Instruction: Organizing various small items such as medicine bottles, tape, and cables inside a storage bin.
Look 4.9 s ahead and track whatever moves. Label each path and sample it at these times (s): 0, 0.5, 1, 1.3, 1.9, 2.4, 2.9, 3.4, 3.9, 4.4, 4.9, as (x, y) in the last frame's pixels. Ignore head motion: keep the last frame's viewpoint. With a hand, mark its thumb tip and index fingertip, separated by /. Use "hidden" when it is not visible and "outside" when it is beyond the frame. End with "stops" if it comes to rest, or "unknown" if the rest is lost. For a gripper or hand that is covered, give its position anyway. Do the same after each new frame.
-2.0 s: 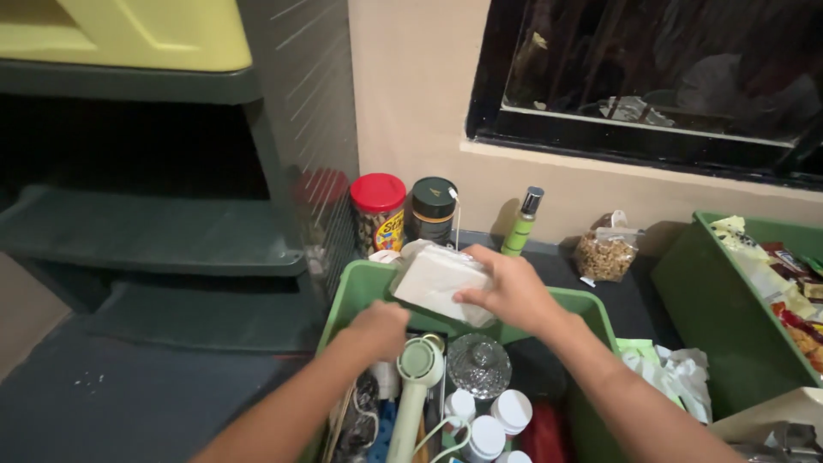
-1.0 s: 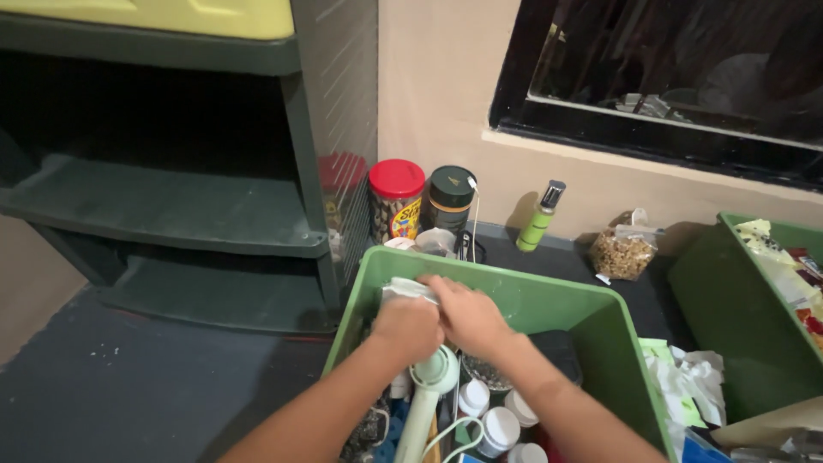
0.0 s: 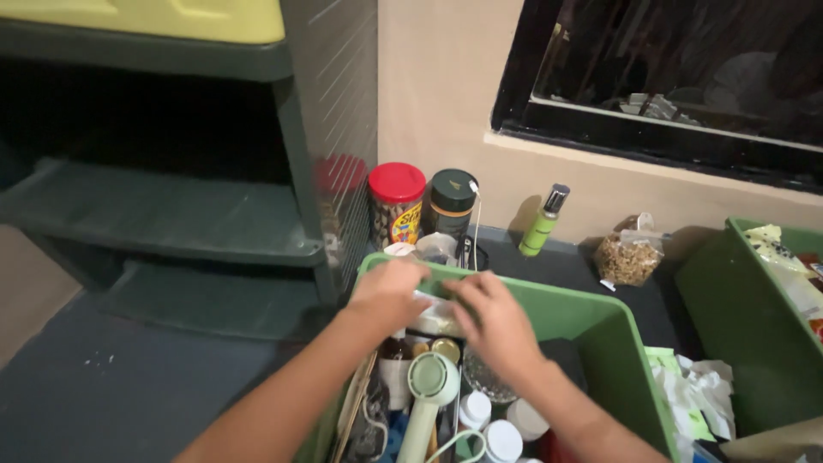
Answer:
small clear plastic cup: (437, 250) (437, 250) (452, 250) (455, 243) (461, 227) (467, 313) (451, 304) (433, 315) (398, 319) (397, 327) (396, 335)
brown medicine bottle with white cap: (393, 370) (393, 370) (393, 370) (393, 370) (393, 370) (393, 370) (393, 370) (392, 375) (390, 386) (394, 393) (394, 393)
left hand: (416, 304)/(421, 282) (454, 232)/(445, 217) (438, 257)/(443, 243) (439, 242)/(442, 234) (449, 248)/(458, 210) (464, 287)/(469, 294) (442, 303)/(459, 286) (400, 357)/(395, 333) (379, 391)/(390, 366) (392, 337)/(393, 327) (421, 246)/(423, 228)
right hand: (452, 312)/(448, 285) (508, 206)/(499, 207) (461, 240)/(458, 239) (473, 253)/(474, 233) (471, 254)/(474, 211) (491, 353)/(478, 316) (472, 299)/(465, 289) (443, 314)/(441, 292) (408, 330)/(400, 307) (400, 343)/(396, 332) (452, 233)/(446, 225)

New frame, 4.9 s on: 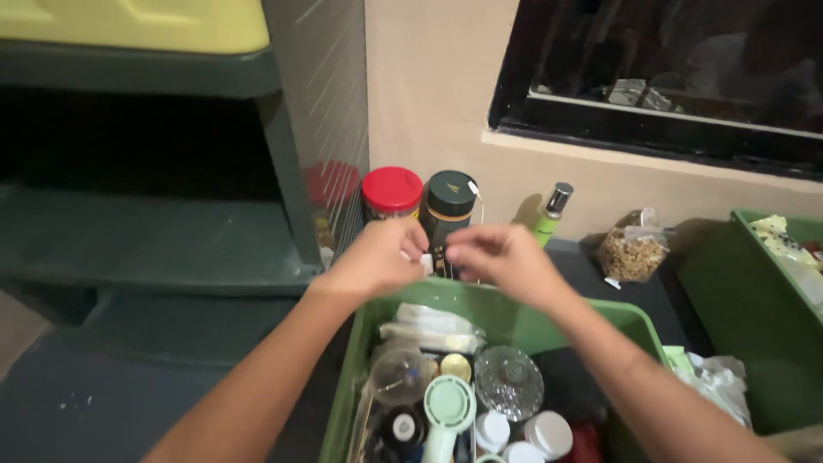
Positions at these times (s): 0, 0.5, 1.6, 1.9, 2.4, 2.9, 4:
black and silver stapler: (461, 264) (461, 264) (458, 258) (485, 220) (469, 406) outside outside
left hand: (420, 272)/(421, 251) (439, 244)/(438, 231) (467, 256)/(462, 242) (500, 205)/(496, 187) (494, 380)/(486, 318) (458, 455)/(426, 418) (469, 399)/(430, 355)
right hand: (454, 258)/(446, 248) (447, 228)/(443, 228) (453, 279)/(452, 265) (469, 233)/(466, 199) (471, 383)/(456, 343) outside/(422, 435) (450, 438)/(449, 392)

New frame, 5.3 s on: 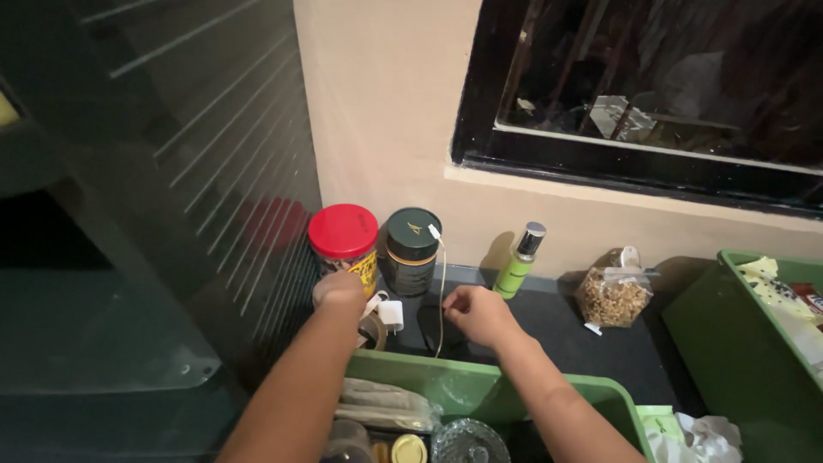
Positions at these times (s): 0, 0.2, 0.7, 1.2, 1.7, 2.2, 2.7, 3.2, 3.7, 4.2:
roll of brown packing tape: (370, 333) (372, 331) (406, 293) (476, 289) (579, 342) (571, 307) (469, 329) outside (340, 444) (330, 454)
pale pink strap: (370, 306) (368, 304) (397, 277) (425, 240) (439, 289) (384, 302) (332, 320) stops
left hand: (351, 299)/(347, 288) (355, 293)/(352, 289) (394, 257)/(390, 247) (418, 201)/(413, 191) (359, 241)/(366, 234) (405, 250)/(405, 260) (451, 269)/(443, 267) (341, 386)/(338, 385) (336, 370)/(344, 356) (317, 389)/(326, 361)
right hand: (450, 315)/(450, 308) (450, 315)/(450, 308) (425, 270)/(435, 258) (482, 251)/(520, 211) (565, 324)/(612, 297) (591, 293)/(586, 293) (515, 285)/(499, 281) (406, 390)/(400, 394) (397, 399)/(391, 406) (379, 411)/(378, 403)

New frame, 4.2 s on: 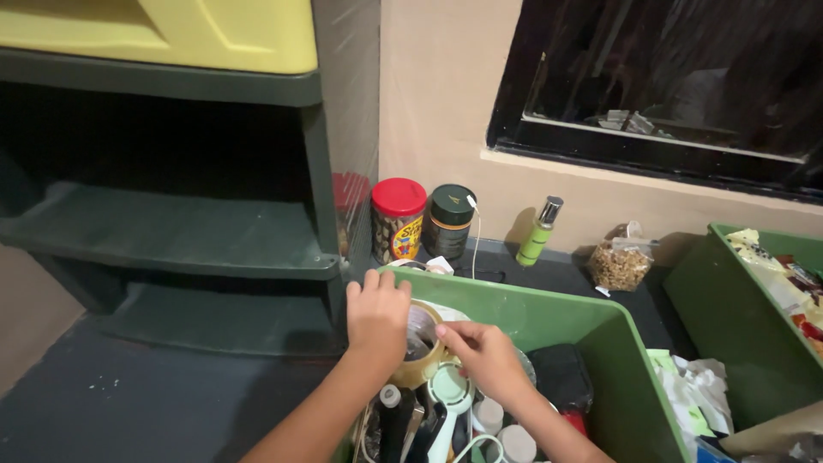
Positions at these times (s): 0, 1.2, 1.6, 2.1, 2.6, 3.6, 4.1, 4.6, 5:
roll of brown packing tape: (417, 345) (397, 338) stops
white charger plug: (438, 266) (438, 266) (438, 266) (445, 248) (452, 230) (457, 223) (427, 214) (457, 98) (498, 70)
white charging cable: (477, 238) (477, 238) (477, 238) (485, 194) (510, 160) (504, 75) (472, 104) (452, 142) (499, 130)
left hand: (393, 316)/(400, 296) (430, 247)/(433, 226) (436, 269)/(435, 264) (446, 290)/(450, 277) (448, 261)/(456, 240) (471, 242)/(456, 223) (444, 205)/(437, 216) (479, 81)/(469, 92) (519, 47)/(513, 61)
right hand: (442, 332)/(437, 334) (479, 231)/(473, 231) (475, 262)/(471, 256) (466, 256)/(461, 241) (510, 209)/(503, 201) (517, 124)/(523, 118) (455, 303)/(452, 291) (450, 313)/(448, 302) (484, 230)/(459, 247)

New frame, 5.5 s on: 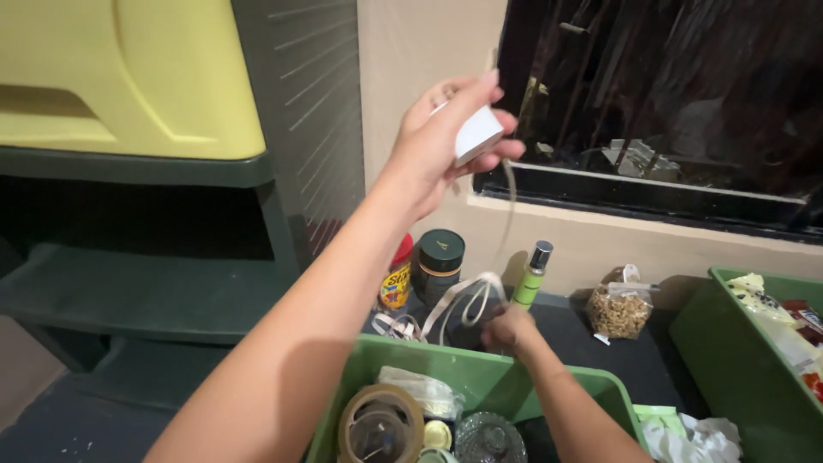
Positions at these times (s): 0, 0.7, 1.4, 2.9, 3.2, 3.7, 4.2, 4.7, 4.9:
white charger plug: (473, 134) (472, 347) (465, 361) (453, 312) (450, 304) (456, 305) (458, 308) (441, 204) (416, 174)
white charging cable: (511, 206) (463, 297) (491, 306) (501, 299) (506, 301) (508, 301) (506, 301) (519, 230) (519, 199)
left hand: (485, 84)/(489, 96) (491, 328)/(496, 321) (487, 377)/(490, 371) (470, 328)/(463, 296) (440, 281)/(454, 294) (450, 285)/(453, 297) (463, 297)/(447, 299) (451, 178)/(455, 173) (428, 157)/(419, 150)
right hand: (486, 328)/(482, 323) (530, 309)/(524, 293) (536, 304)/(515, 298) (489, 336)/(486, 325) (503, 320)/(495, 320) (487, 324)/(477, 333) (486, 323)/(480, 335) (527, 265)/(492, 292) (528, 234)/(509, 242)

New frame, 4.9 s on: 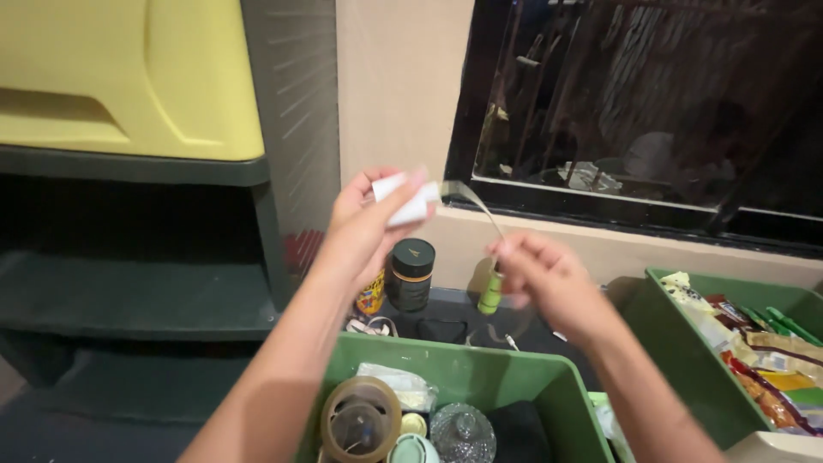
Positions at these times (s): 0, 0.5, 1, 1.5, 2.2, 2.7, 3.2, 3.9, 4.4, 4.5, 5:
white charger plug: (400, 199) (422, 327) (433, 366) (432, 270) (402, 306) (418, 385) (445, 364) (452, 404) (398, 357) (406, 372) (439, 416)
white charging cable: (491, 221) (456, 273) (454, 312) (462, 307) (451, 347) (510, 313) (459, 319) (469, 335) (441, 338) (435, 343) (448, 345)
left hand: (411, 184)/(402, 178) (419, 250)/(442, 259) (450, 269)/(473, 311) (382, 193)/(408, 193) (380, 241)/(369, 220) (454, 308)/(470, 293) (426, 267)/(467, 258) (449, 308)/(483, 347) (413, 282)/(439, 298) (423, 288)/(449, 303) (448, 324)/(471, 348)
right hand: (501, 252)/(484, 260) (463, 295)/(463, 316) (458, 305)/(454, 321) (468, 332)/(473, 341) (539, 375)/(523, 376) (649, 255)/(611, 260) (486, 379)/(485, 371) (481, 315)/(477, 317) (472, 414)/(463, 380) (471, 427)/(455, 391) (425, 400)/(438, 390)

